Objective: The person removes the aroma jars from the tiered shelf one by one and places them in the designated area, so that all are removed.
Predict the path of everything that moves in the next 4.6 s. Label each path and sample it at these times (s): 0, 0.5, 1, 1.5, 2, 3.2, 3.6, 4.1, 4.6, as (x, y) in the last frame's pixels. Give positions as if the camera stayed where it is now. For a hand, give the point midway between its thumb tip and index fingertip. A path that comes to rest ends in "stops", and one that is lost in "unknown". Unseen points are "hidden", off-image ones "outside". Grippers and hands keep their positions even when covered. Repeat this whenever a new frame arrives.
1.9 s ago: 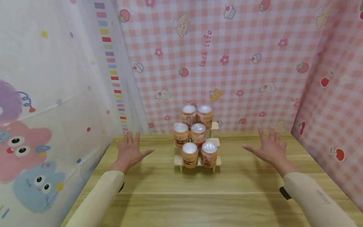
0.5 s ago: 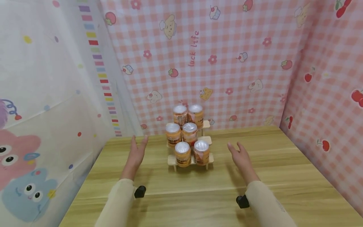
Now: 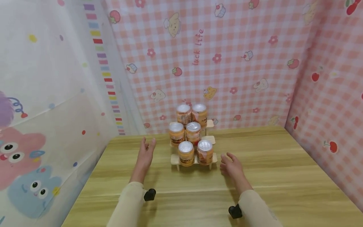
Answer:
orange aroma jar with silver lid: (184, 115) (184, 115) (184, 115) (184, 115) (184, 115) (176, 107) (155, 105) (143, 138) (153, 161)
left hand: (149, 137) (150, 138) (153, 133) (161, 120) (177, 108) (175, 101) (154, 101) (142, 132) (152, 154)
right hand: (222, 152) (215, 155) stops

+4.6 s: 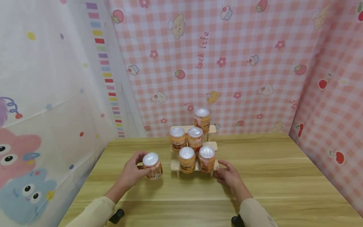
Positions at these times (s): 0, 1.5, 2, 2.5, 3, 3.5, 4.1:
orange aroma jar with silver lid: (153, 166) (180, 184) stops
left hand: (152, 159) (177, 172) (166, 153) (170, 120) (188, 106) (199, 109) (202, 115)

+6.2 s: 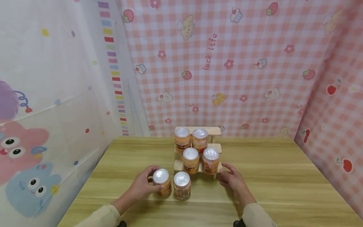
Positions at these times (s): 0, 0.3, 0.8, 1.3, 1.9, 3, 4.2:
left hand: (162, 175) (164, 176) (164, 169) (161, 161) (163, 148) (176, 130) (182, 134)

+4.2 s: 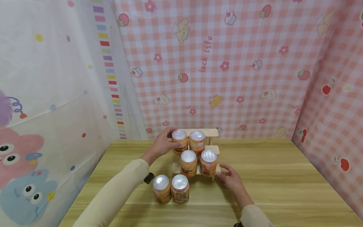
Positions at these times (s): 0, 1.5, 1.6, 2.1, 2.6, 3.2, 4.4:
orange aroma jar with silver lid: (180, 141) (145, 154) (143, 158) (135, 171) (140, 185) (144, 190) (144, 190)
left hand: (179, 136) (146, 146) (143, 150) (137, 165) (141, 177) (141, 166) (159, 127)

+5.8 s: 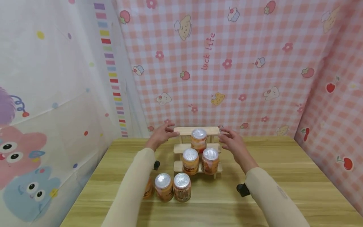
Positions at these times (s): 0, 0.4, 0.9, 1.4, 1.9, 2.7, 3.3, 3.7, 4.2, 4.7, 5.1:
orange aroma jar with silver lid: (199, 140) (199, 140) (199, 140) (199, 140) (199, 136) (207, 129) (209, 142) (209, 160) (210, 184) (206, 189) (203, 188)
right hand: (217, 130) (206, 128) (198, 132) (197, 134) (196, 129) (204, 123) (205, 137) (206, 153) (206, 177) (202, 182) (200, 181)

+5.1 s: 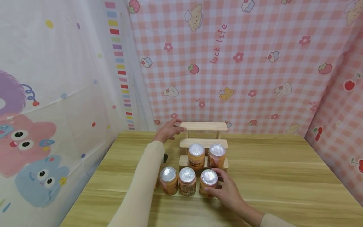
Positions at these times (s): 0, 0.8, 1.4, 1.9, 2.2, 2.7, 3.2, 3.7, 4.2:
orange aroma jar with silver lid: (217, 156) (217, 156) (217, 156) (217, 157) (217, 157) (222, 156) (230, 157) (235, 168) (233, 177)
right hand: (206, 176) (221, 165) (222, 148) (214, 149) (214, 150) (220, 149) (226, 150) (231, 159) (230, 169)

